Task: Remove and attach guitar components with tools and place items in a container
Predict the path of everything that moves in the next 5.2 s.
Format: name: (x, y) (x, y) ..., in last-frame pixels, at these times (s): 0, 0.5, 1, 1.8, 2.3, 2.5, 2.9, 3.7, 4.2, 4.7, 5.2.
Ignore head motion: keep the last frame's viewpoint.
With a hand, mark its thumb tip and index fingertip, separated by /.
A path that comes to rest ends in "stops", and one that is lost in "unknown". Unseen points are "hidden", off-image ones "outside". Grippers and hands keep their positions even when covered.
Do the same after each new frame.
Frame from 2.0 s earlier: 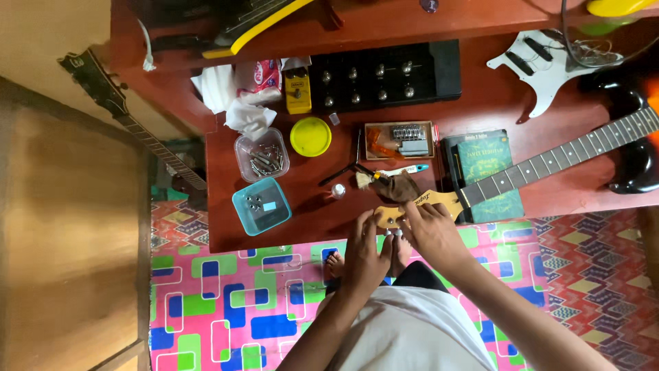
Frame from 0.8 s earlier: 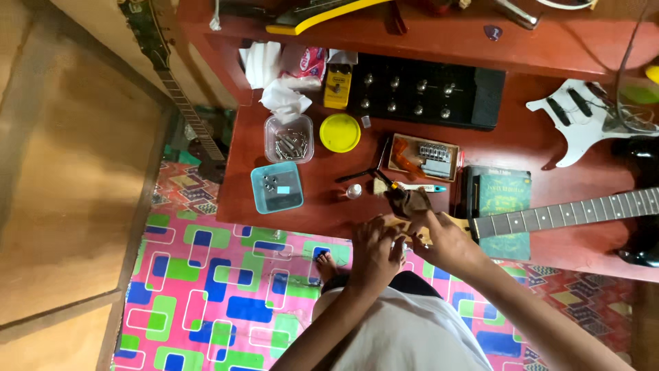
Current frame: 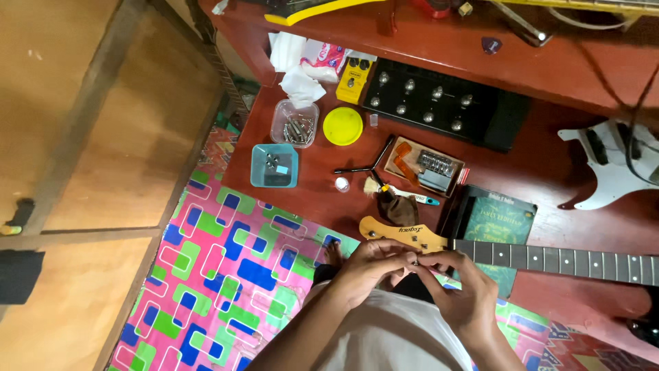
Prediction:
black Y-shaped socket wrench: (372, 169) (372, 169) (372, 169) (372, 169) (376, 171) (379, 168) (396, 177) (383, 239) (378, 248) (357, 205) (375, 239)
small metal tuner nut: (416, 262) (343, 221) (257, 167) hidden hidden hidden hidden hidden hidden hidden hidden
left hand: (414, 258)/(419, 254) (340, 221)/(346, 217) (247, 167)/(258, 165) (239, 171)/(247, 163) (344, 234)/(346, 238) (360, 237)/(362, 238) (359, 238)/(361, 241) (344, 185)/(339, 220) (337, 226)/(334, 247) (349, 200)/(335, 182) (331, 187)/(358, 204)
right hand: (413, 268)/(426, 258) (336, 224)/(345, 215) (252, 170)/(253, 166) (302, 172)/(297, 164) (372, 177)/(390, 167) (371, 174)/(384, 173) (394, 186)/(396, 183) (368, 239)/(374, 232) (408, 244)/(397, 253) (364, 219)/(372, 217) (397, 245)/(405, 254)

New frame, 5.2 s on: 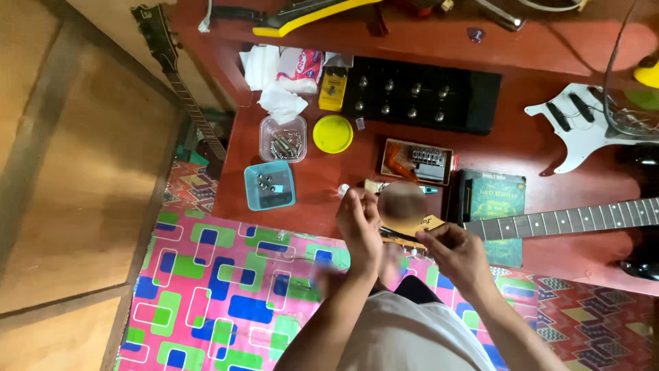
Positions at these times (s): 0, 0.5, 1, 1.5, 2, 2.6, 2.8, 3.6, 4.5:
black Y-shaped socket wrench: (399, 235) (380, 207) (397, 233) (395, 245) (404, 234) (411, 230) (410, 226) (405, 209) (399, 159)
left hand: (350, 191)/(378, 203) (382, 208)/(361, 197) (355, 230)/(358, 217) (385, 247)/(383, 236) (393, 239)/(394, 231) (375, 213)/(366, 193) (377, 150)/(395, 158) (384, 233)/(386, 231) (394, 194)/(387, 187)
right hand: (418, 237)/(426, 245) (380, 219)/(383, 215) (421, 218)/(427, 226) (383, 233)/(364, 210) (431, 242)/(427, 216) (392, 209)/(393, 200) (391, 206)/(391, 207) (377, 236)/(373, 234) (386, 236)/(389, 230)

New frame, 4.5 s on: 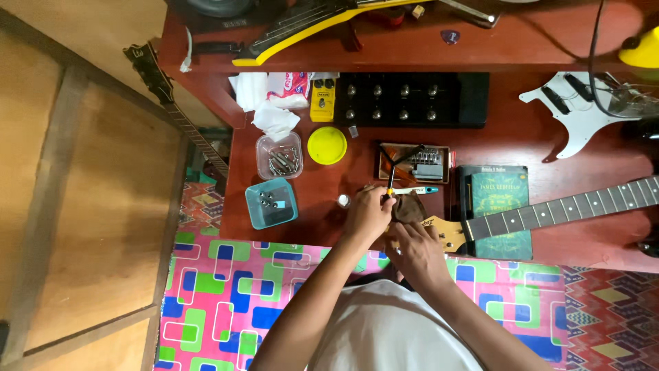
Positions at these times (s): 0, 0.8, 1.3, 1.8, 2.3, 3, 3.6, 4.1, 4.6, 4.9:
small metal tuner nut: hidden hidden hidden (389, 248) (390, 243) (389, 243) (389, 242) (381, 239) (284, 240) (253, 212)
left hand: (393, 200)/(386, 193) (387, 195)/(381, 187) (378, 257)/(372, 243) (389, 257)/(384, 244) (385, 258)/(381, 245) (387, 259)/(377, 246) (385, 246)/(384, 242) (377, 241)/(379, 240) (288, 243)/(289, 238) (255, 215)/(260, 213)
right hand: (389, 243)/(391, 237) (390, 242)/(394, 237) (392, 249)/(389, 240) (386, 250)/(388, 239) (389, 246)/(393, 239) (393, 245)/(378, 238) (388, 248)/(391, 237) (386, 249)/(396, 233) (281, 243)/(281, 239) (240, 217)/(242, 208)

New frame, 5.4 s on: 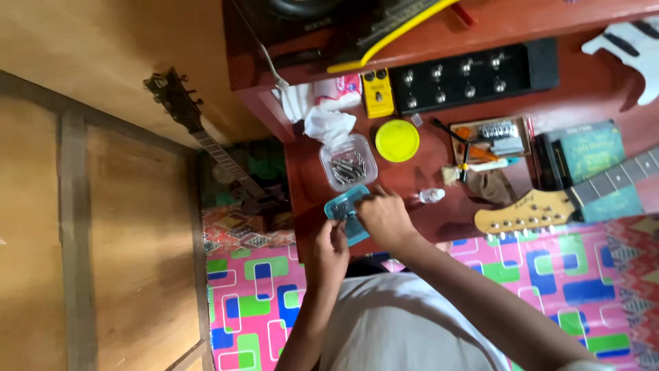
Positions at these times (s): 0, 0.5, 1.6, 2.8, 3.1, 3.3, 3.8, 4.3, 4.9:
sunburst electric guitar: (623, 175) (623, 175) outside outside outside outside outside outside outside
left hand: (341, 225)/(344, 226) (392, 247)/(394, 254) outside outside outside outside outside outside/(640, 202) (533, 201)/(528, 194)
right hand: (362, 211)/(361, 213) (430, 231)/(420, 225) outside outside outside outside outside (630, 140)/(611, 132) (512, 161)/(508, 149)

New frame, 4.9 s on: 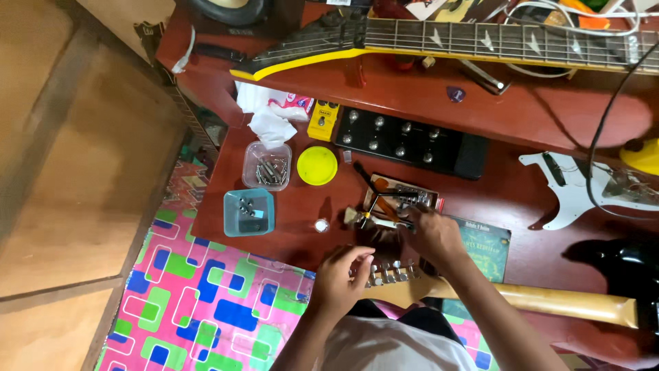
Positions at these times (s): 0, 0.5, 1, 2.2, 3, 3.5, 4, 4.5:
red-handled screwdriver: (440, 205) (445, 205) (479, 219) (481, 290) (476, 289) (462, 292) (458, 294) (451, 289)
left hand: (369, 260)/(373, 253) (376, 254)/(375, 249) (420, 267)/(414, 246) (425, 287)/(423, 289) (422, 285)/(426, 288) (426, 293)/(426, 277) (475, 302)/(469, 294) (480, 298)/(467, 287)
right hand: (400, 225)/(403, 213) (431, 207)/(443, 209) (490, 212)/(489, 197) (473, 288)/(476, 285) (467, 290)/(474, 287) (448, 293)/(455, 284) (443, 296)/(446, 285) (442, 286)/(443, 274)

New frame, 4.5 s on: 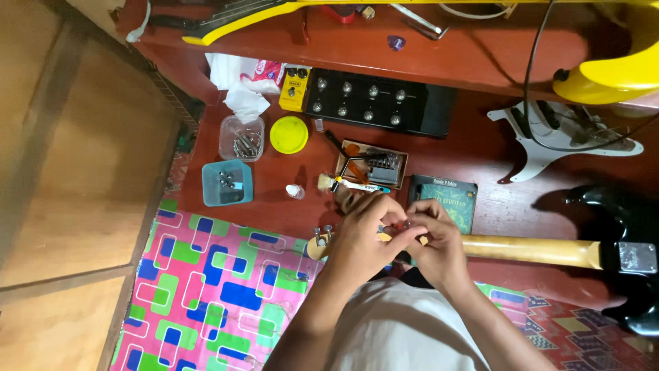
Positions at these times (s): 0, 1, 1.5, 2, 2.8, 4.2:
red-handled screwdriver: (396, 227) (412, 225) (416, 218) (425, 213) (431, 208) (435, 210)
left hand: (416, 228)/(402, 218) (414, 232)/(417, 218) (420, 226)/(416, 214) (388, 235)/(390, 229) (394, 230)/(392, 234) (385, 235)/(388, 229)
right hand: (395, 230)/(395, 218) (403, 230)/(403, 225) (403, 227)/(404, 212) (418, 219)/(417, 213) (429, 214)/(422, 199) (435, 215)/(429, 208)

